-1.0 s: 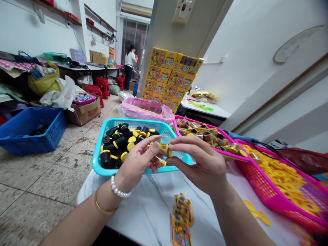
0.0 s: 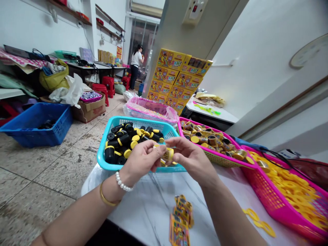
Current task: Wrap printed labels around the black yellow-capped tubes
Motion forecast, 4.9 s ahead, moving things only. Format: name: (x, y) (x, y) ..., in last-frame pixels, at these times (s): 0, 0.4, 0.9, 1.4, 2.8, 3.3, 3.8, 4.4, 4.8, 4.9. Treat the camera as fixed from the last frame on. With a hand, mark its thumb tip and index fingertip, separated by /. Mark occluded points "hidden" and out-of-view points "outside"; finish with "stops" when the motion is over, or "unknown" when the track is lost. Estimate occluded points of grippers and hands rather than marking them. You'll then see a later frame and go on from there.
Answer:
black tube with yellow cap: hidden hidden hidden (169, 133) (200, 181) stops
yellow printed label sleeve: hidden hidden hidden (184, 209) (189, 215) (185, 205) (198, 201) (197, 198) (194, 198) (193, 197)
left hand: (171, 144)/(162, 154) (166, 140)/(162, 152) (190, 199)/(179, 196) (186, 224)/(184, 218) (193, 209)/(189, 202) (186, 194)/(183, 182) (191, 190)/(186, 197) (192, 197)/(185, 193) (195, 203)/(186, 196) (196, 202)/(185, 190)
right hand: (171, 156)/(166, 146) (170, 158)/(171, 153) (163, 136)/(161, 132) (172, 139)/(170, 130) (195, 198)/(196, 206) (200, 200)/(184, 203) (201, 196)/(192, 207) (197, 198)/(191, 211) (190, 199)/(187, 202) (190, 199)/(186, 200)

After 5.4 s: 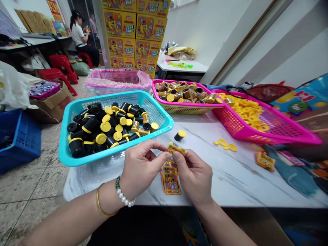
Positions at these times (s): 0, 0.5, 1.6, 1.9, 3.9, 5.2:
black tube with yellow cap: (180, 136) (180, 136) (188, 154) (187, 158) (167, 153) (176, 160)
yellow printed label sleeve: (176, 150) (176, 153) (169, 152) (169, 155) (166, 152) (175, 159)
left hand: (170, 153)/(166, 153) (179, 159)/(168, 153) (177, 149)/(168, 155) (174, 148)/(168, 155) (178, 162)/(172, 153) (172, 145)/(171, 165)
right hand: (174, 153)/(172, 160) (174, 157)/(172, 163) (193, 158)/(190, 147) (186, 162)/(188, 153) (173, 165)/(174, 156) (177, 166)/(175, 155)

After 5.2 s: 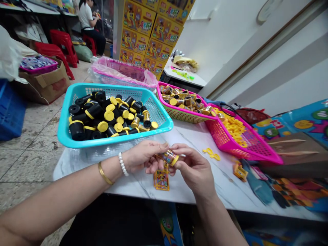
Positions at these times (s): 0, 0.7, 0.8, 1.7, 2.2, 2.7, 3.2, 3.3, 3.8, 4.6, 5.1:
black tube with yellow cap: (171, 158) (165, 120) (157, 124) stops
yellow printed label sleeve: (170, 157) (165, 120) (158, 124) stops
black tube with yellow cap: hidden hidden hidden hidden hidden hidden hidden hidden (159, 103) (184, 143) (181, 151)
yellow printed label sleeve: hidden hidden (165, 166) (167, 163) (171, 145) (171, 142) (171, 145) (174, 155) (169, 150) (167, 144) (168, 146)
left hand: (174, 143)/(168, 161) (173, 150)/(166, 154) (166, 172)/(162, 170) (169, 155)/(167, 158) (167, 148)/(166, 152) (169, 143)/(169, 145) (172, 144)/(169, 146) (175, 153)/(176, 153) (173, 148)/(166, 152) (165, 143)/(165, 145) (169, 141)/(164, 145)
right hand: (174, 163)/(174, 153) (170, 132)/(177, 114) (178, 132)/(177, 124) (172, 156)/(169, 156) (171, 148)/(169, 153) (172, 146)/(168, 155) (178, 109)/(168, 122) (155, 99)/(155, 106) (156, 106)/(156, 98) (186, 145)/(186, 138) (175, 153)/(184, 149)

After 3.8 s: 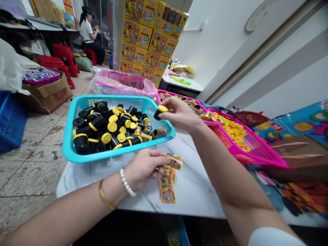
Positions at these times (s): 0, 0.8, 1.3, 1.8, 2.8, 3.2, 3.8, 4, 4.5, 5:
black tube with yellow cap: (160, 113) (187, 153) (183, 163) (183, 162) (167, 163) (166, 161) (167, 164) (163, 163) (151, 119) (151, 119)
yellow printed label sleeve: (174, 161) (170, 154) (169, 158) (168, 158) (165, 161) (165, 160) (166, 164) (162, 163) (151, 119) (151, 119)
left hand: (178, 159)/(172, 163) (170, 154)/(169, 155) (174, 153)/(169, 156) (182, 157)/(173, 155) (184, 161)/(174, 163) (178, 150)/(171, 162) (178, 152)/(171, 168) (173, 145)/(171, 163) (166, 181)/(166, 179) (166, 181)/(169, 180)
right hand: (158, 116)/(158, 108) (191, 156)/(191, 149) (181, 165)/(190, 160) (182, 166)/(190, 157) (177, 169)/(177, 162) (175, 167)/(177, 159) (175, 170)/(171, 157) (175, 169)/(172, 159) (187, 156)/(182, 152) (180, 185)/(173, 185)

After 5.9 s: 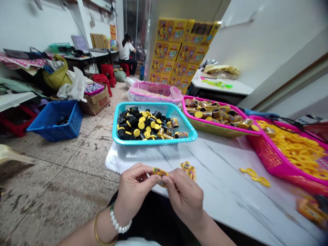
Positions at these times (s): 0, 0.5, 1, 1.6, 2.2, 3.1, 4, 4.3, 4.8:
black tube with yellow cap: hidden (141, 121) (167, 153) (170, 160) (172, 162) (174, 159) (180, 162) (180, 166) (180, 166)
yellow printed label sleeve: (159, 174) (152, 158) (155, 155) (158, 159) (157, 161) (163, 159) (165, 157) (164, 160) (167, 160)
left hand: (161, 175)/(159, 175) (152, 157)/(149, 159) (152, 156)/(149, 156) (158, 156)/(153, 159) (157, 157)/(156, 163) (163, 155)/(161, 161) (167, 157)/(158, 157) (172, 160)/(159, 154) (172, 159)/(168, 154)
right hand: (166, 177)/(164, 186) (138, 124)/(143, 121) (170, 158)/(169, 151) (174, 165)/(176, 159) (175, 168)/(179, 161) (175, 163)/(178, 158) (184, 168)/(183, 160) (183, 170)/(183, 162) (181, 172)/(183, 162)

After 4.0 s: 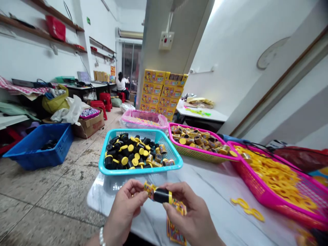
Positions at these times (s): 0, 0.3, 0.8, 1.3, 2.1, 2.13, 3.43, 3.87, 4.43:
black tube with yellow cap: (162, 196) (162, 200) (163, 200) (157, 203) (157, 210) (156, 207) hidden hidden hidden
yellow printed label sleeve: (150, 190) (147, 194) (151, 194) (152, 201) (155, 209) (154, 207) hidden hidden hidden
black tube with yellow cap: hidden hidden hidden hidden hidden hidden hidden (186, 190) (197, 206)
left hand: (150, 190)/(143, 190) (153, 194)/(144, 186) (154, 193)/(152, 186) (155, 194)/(156, 196) (157, 193)/(155, 203) (156, 191)/(155, 203) (154, 205)/(153, 206) (174, 219)/(171, 211) (171, 218)/(174, 219)
right hand: (166, 202)/(165, 193) (166, 205)/(164, 195) (165, 208)/(165, 196) (162, 209)/(158, 200) (162, 211)/(156, 193) (161, 213)/(156, 195) unknown

